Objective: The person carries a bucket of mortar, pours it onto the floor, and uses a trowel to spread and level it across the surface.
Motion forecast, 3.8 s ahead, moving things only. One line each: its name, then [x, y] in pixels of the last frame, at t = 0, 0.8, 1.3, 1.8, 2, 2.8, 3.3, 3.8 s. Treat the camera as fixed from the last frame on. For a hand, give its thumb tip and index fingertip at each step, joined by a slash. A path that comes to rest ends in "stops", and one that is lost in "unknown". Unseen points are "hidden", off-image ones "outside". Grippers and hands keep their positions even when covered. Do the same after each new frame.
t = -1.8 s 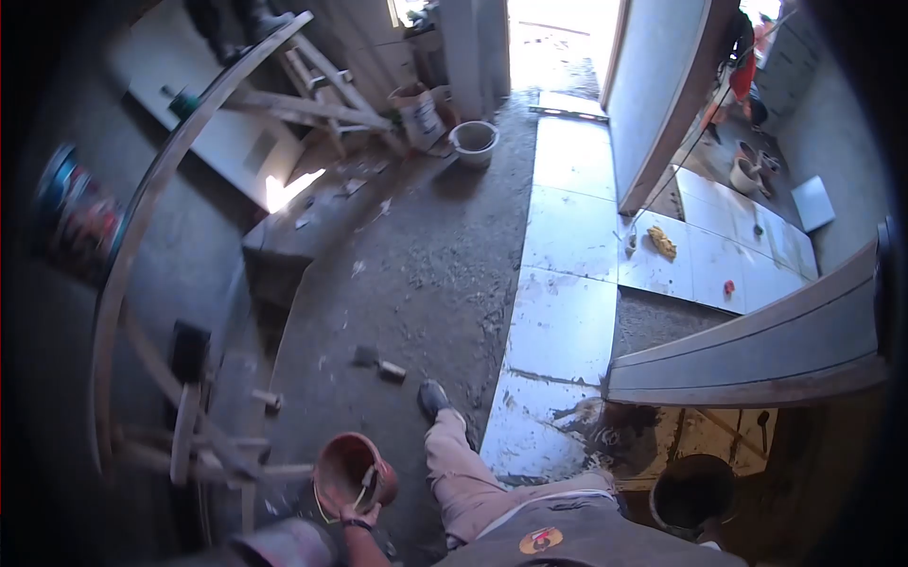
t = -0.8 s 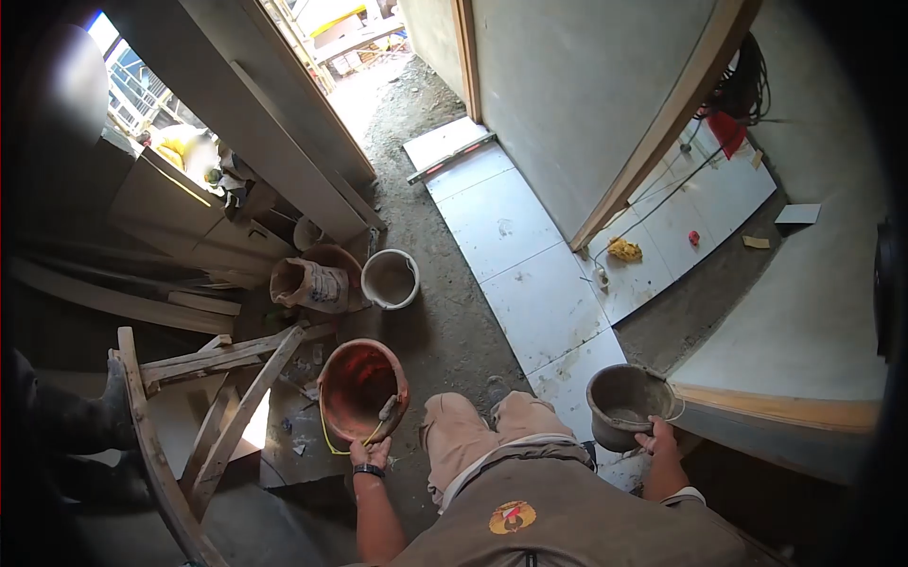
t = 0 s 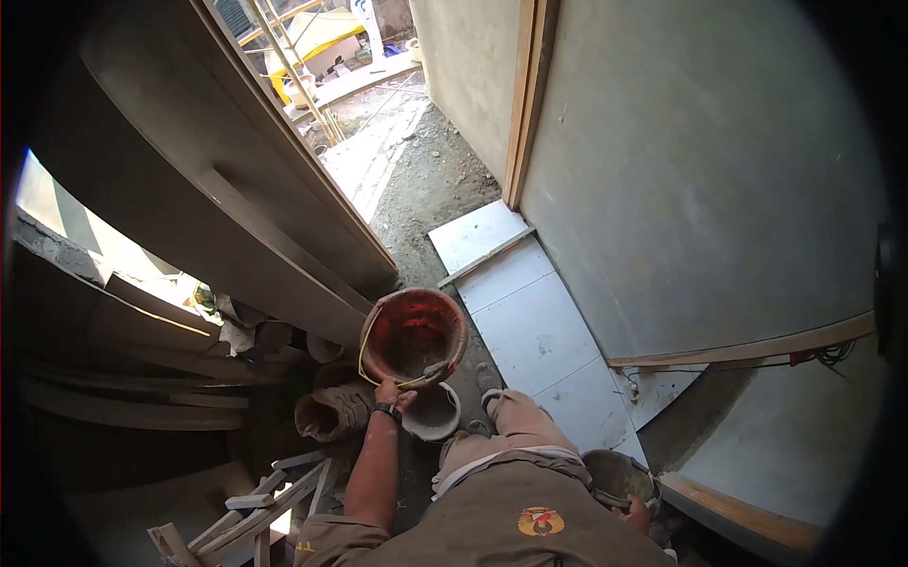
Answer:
red plastic bucket with yellow handle: [414, 339] [395, 147] [338, 118] [318, 194] [316, 202] [307, 143] [334, 126] [350, 60]
dark grey bucket: [617, 482] [540, 227] [468, 122] [464, 134] [468, 138] [374, 11] [355, 13] [355, 13]
left hand: [396, 380]/[402, 381] [371, 173]/[388, 172] [341, 122]/[343, 122] [323, 173]/[325, 181] [318, 178]/[323, 188] [305, 125]/[312, 129] [324, 107]/[331, 110] [345, 43]/[354, 48]
right hand: [633, 491]/[635, 496] [540, 217]/[544, 226] [464, 96]/[467, 99] [458, 97]/[462, 102] [463, 105]/[467, 111] outside [414, 67]/[419, 71] [434, 55]/[437, 59]

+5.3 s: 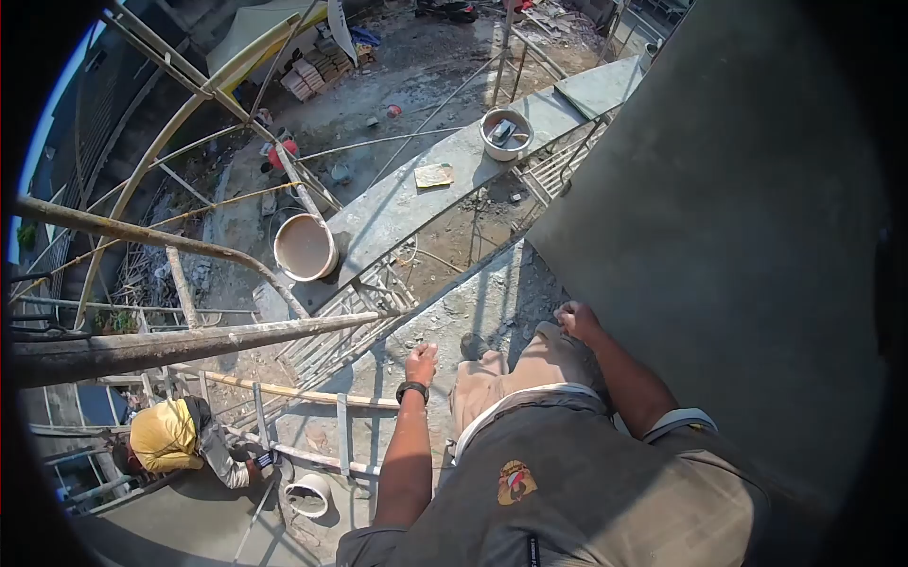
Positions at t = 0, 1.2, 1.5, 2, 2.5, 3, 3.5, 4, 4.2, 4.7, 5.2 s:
left hand: [433, 346]/[427, 348] [607, 405]/[599, 396] [621, 404]/[611, 394] [669, 471]/[665, 465] [661, 514]/[656, 506] [668, 563]/[668, 555] outside outside outside outside [766, 542]/[765, 539]
right hand: [555, 312]/[557, 314] [568, 525]/[561, 521] [624, 508]/[616, 507] [662, 542]/[656, 538] outside outside outside outside outside outside outside

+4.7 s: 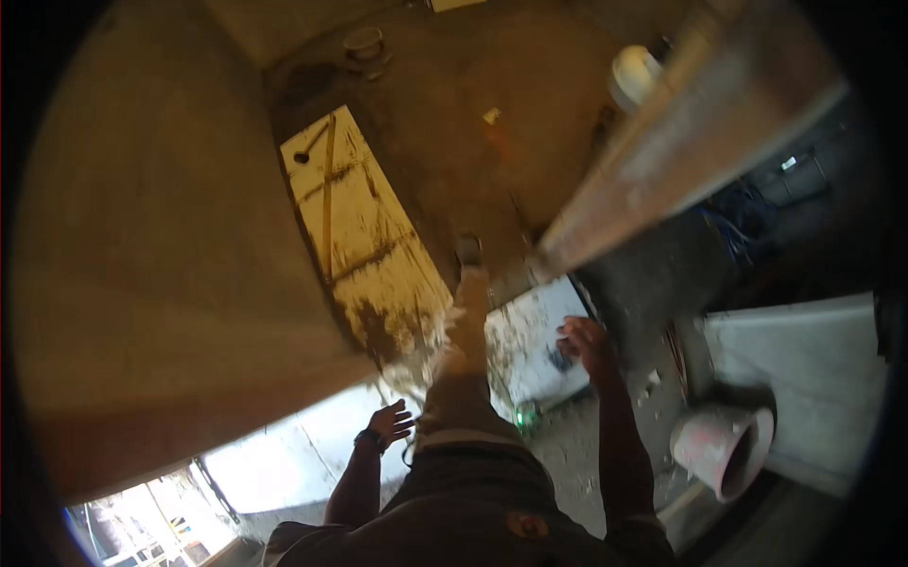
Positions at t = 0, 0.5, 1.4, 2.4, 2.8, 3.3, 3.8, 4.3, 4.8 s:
pale bucket of mortar: [365, 47] [365, 47] [365, 47] [367, 49] [370, 52] [354, 37] [363, 20] [377, 17] [377, 17]
left hand: [398, 399]/[403, 402] [419, 67]/[419, 77] [344, 146]/[343, 153] [371, 40]/[374, 45] [380, 21]/[385, 26] [375, 30]/[377, 33] [374, 39]/[376, 45] [379, 29]/[382, 33] [383, 21]/[385, 22]
right hand: [571, 326]/[567, 322] [522, 135]/[528, 142] outside [372, 47]/[367, 49] [382, 39]/[380, 43] [357, 21]/[362, 20] [365, 8]/[370, 4] outside outside

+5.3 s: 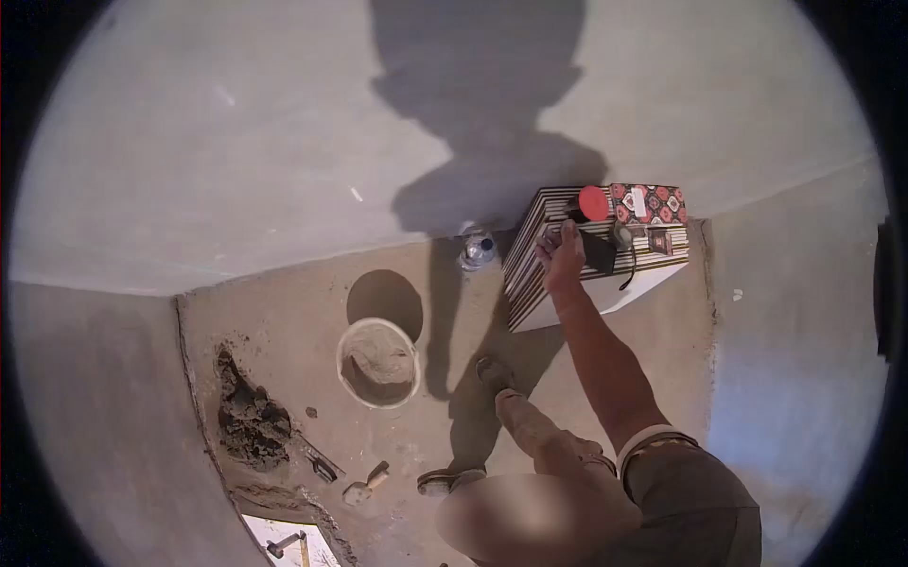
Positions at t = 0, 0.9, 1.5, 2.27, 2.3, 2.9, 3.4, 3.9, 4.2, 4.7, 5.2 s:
glass mug of coffee: [580, 210] [579, 233] [523, 562] outside outside hidden hidden hidden hidden hidden outside
round red lid: [593, 204] [592, 218] [481, 503] outside outside outside [579, 556] [550, 564] outside outside [483, 522]
left hand: [436, 559]/[444, 554] [468, 484]/[450, 480] outside outside outside outside outside outside outside unknown
right hand: [568, 225]/[565, 223] [575, 252]/[566, 246] [552, 547]/[543, 538] outside outside unknown

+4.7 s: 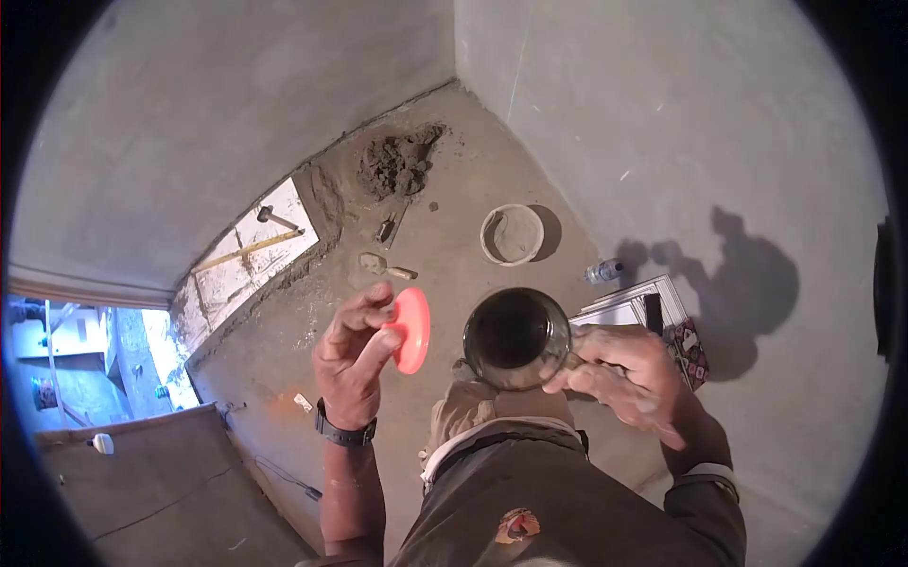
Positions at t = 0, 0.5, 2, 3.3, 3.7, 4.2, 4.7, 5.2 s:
pale bucket of mortar: [511, 235] [511, 235] [511, 235] [511, 235] [511, 235] [505, 233] [514, 258] [525, 277]
glass mug of coffee: [516, 339] [608, 262] [672, 298] stops
round red lid: [410, 330] [520, 300] [681, 298] stops
left hand: [398, 335]/[389, 320] [616, 259]/[608, 235] [480, 320]/[472, 322] [480, 316]/[469, 322] [424, 321]/[416, 325] [378, 306]/[374, 316] [372, 313]/[364, 322] [410, 297]/[402, 304]
right hand: [574, 380]/[572, 371] [619, 300]/[608, 298] [670, 315]/[664, 314] [575, 303]/[574, 304] [485, 269]/[492, 262] [489, 257]/[501, 257] [534, 254]/[540, 262] [545, 281]/[552, 284]

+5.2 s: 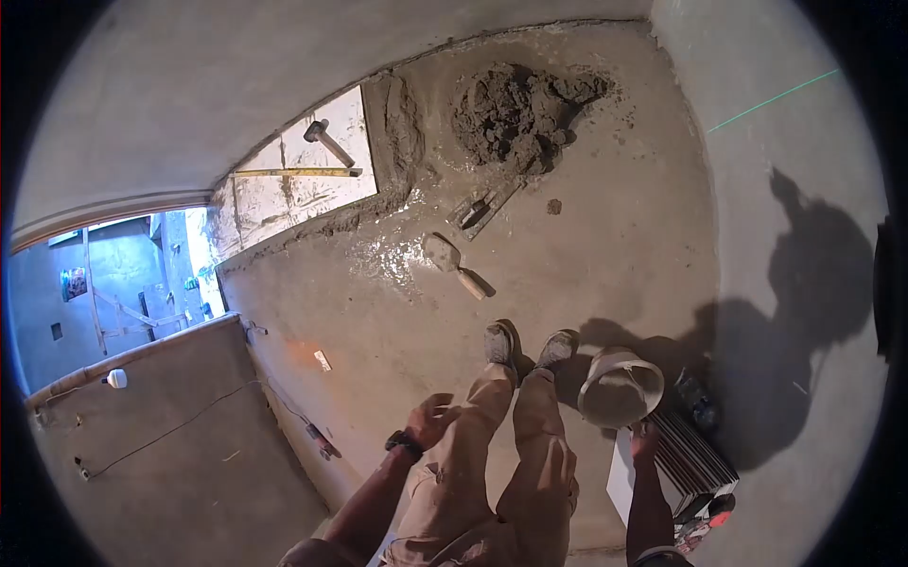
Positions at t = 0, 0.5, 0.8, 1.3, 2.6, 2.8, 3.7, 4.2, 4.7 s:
rectangular finishing trowel: [484, 208] [484, 208] [484, 208] [484, 208] [484, 208] [474, 210] [499, 136] [526, 122] [506, 110]
left hand: [459, 411]/[447, 398] [400, 457]/[407, 444] [365, 450]/[373, 442] [310, 434]/[313, 423] [392, 178]/[396, 154] [398, 197]/[407, 170] [368, 217]/[377, 188] [358, 210]/[359, 181] [360, 205]/[361, 177]
right hand: [634, 422]/[639, 425] [552, 481]/[560, 473] [511, 481]/[520, 475] [459, 493]/[464, 491] [451, 216]/[462, 210] [460, 217]/[473, 214] [480, 138]/[488, 128] [508, 128]/[524, 133] [472, 121]/[487, 122]

